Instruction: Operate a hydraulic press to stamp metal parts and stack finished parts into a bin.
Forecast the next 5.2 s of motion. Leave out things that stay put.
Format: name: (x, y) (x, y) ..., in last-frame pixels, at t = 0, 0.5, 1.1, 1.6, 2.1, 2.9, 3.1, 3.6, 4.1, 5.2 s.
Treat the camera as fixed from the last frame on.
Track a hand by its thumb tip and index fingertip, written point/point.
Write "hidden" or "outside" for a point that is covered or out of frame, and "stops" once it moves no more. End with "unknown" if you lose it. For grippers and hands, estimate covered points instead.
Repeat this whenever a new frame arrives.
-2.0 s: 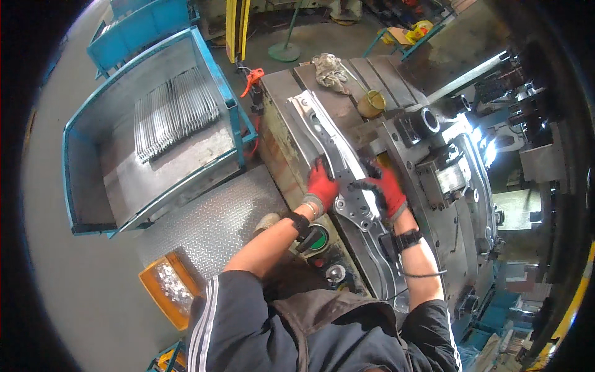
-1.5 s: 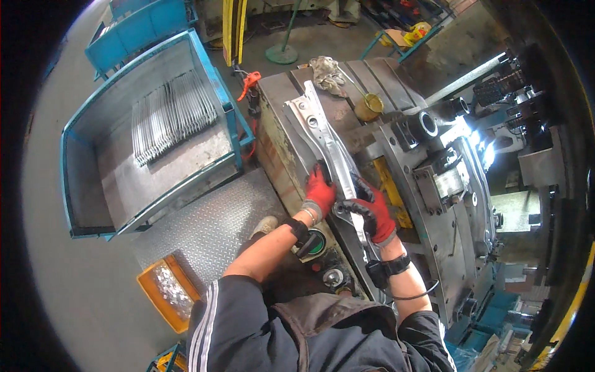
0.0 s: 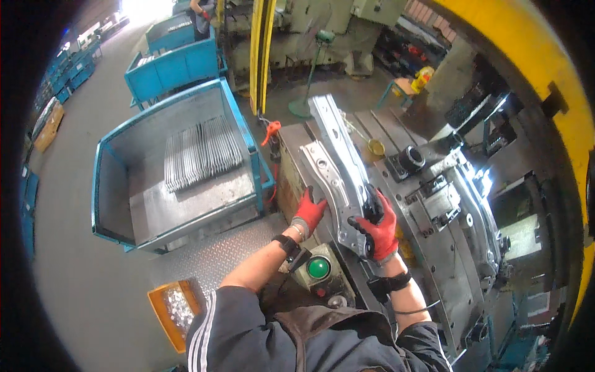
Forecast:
stamped metal bracket with holes: (349, 172) (335, 191) (343, 201) stops
unpunched metal bracket blank: (388, 299) (388, 299) (388, 299) (388, 299) (388, 299) (388, 299) (388, 299) (388, 302) (430, 306) (459, 312)
left hand: (325, 201)/(311, 189) (343, 203)/(324, 195) (330, 188)/(319, 181) (305, 261)/(309, 250) (296, 252)/(301, 236) (299, 253)/(303, 235) (295, 251)/(298, 237) (306, 263)/(312, 241) (357, 312)/(369, 295) (464, 305)/(482, 284)
right hand: (355, 221)/(373, 190) (340, 217)/(353, 200) (394, 310)/(412, 300) (348, 347)/(356, 348) (347, 343)/(349, 346) (347, 342)/(351, 342) (362, 346)/(368, 349) (377, 302)/(393, 283) (407, 328)/(429, 318) (479, 301)/(475, 297)

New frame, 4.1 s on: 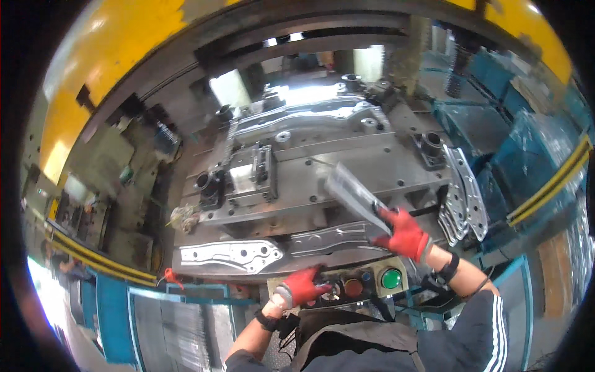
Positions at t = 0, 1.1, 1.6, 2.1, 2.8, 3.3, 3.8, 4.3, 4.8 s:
stamped metal bracket with holes: (302, 114) (302, 114) (304, 116) (294, 138) (234, 256) stops
unpunched metal bracket blank: (367, 205) (398, 164) (396, 164) (398, 165) (411, 167) (320, 104) (309, 113) (296, 114) (296, 114)
left hand: (330, 289)/(324, 267) (379, 168)/(365, 138) (306, 116)/(305, 111) (276, 149)/(273, 111) (232, 265)/(226, 233) (228, 262)/(218, 239) (230, 265)/(215, 246) (229, 274)/(203, 266) (237, 273)/(233, 269)
right hand: (376, 241)/(379, 212) (394, 138)/(386, 143) (389, 139)/(384, 144) (396, 135)/(388, 143) (408, 133)/(398, 139) (330, 125)/(324, 101) (300, 120)/(290, 112) (291, 157)/(285, 128) (270, 245)/(265, 233)

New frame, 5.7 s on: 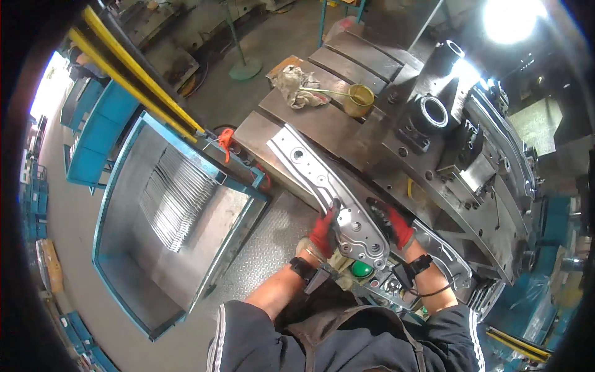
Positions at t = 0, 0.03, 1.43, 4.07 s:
stack of stamped metal brackets: (335, 197) (334, 197) (177, 268) (163, 218)
stamped metal bracket with holes: (332, 197) (331, 197) (171, 278) hidden
left hand: (330, 205)/(340, 201) (328, 206)/(339, 202) (190, 282)/(196, 273) (220, 252)/(222, 251)
right hand: (377, 209)/(369, 200) (378, 208)/(369, 201) (194, 288)/(200, 268) (322, 283)/(321, 270)

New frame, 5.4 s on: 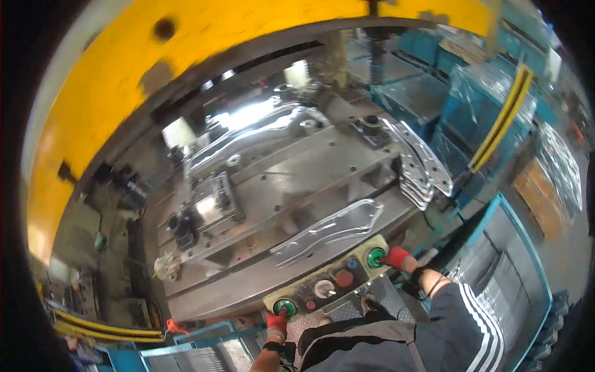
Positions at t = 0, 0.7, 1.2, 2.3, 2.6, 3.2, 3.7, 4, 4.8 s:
bundle of metal bracket blanks: hidden hidden (507, 284) (496, 278) (497, 271) (495, 281) (495, 294) (497, 290) (384, 296)
left hand: (286, 309)/(271, 305) (276, 312)/(270, 311) (308, 277)/(305, 267) (476, 271)/(470, 276) (474, 264)/(471, 263) (477, 273)/(471, 277) (464, 302)/(464, 298) (474, 296)/(473, 296) (374, 322)/(364, 311)
right hand: (379, 261)/(390, 258) (377, 263)/(385, 260) (374, 264)/(381, 259) (470, 309)/(468, 303) (475, 290)/(472, 298) (488, 285)/(488, 291) (478, 314)/(475, 312) (490, 308)/(487, 306) (409, 286)/(398, 280)

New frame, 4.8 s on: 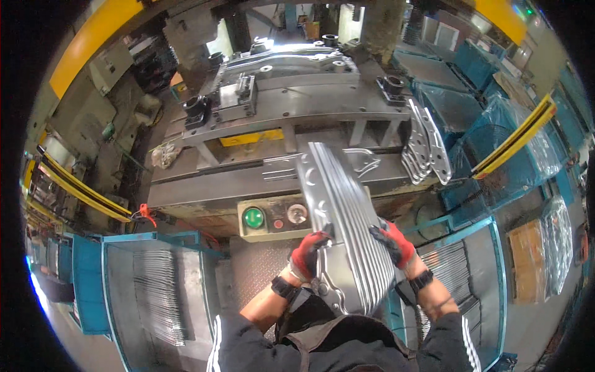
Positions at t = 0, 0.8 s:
bundle of metal bracket blanks: (346, 228) (332, 132)
left hand: (327, 258)/(323, 238) (293, 147)/(307, 146)
right hand: (373, 229)/(365, 223) (353, 123)/(341, 121)

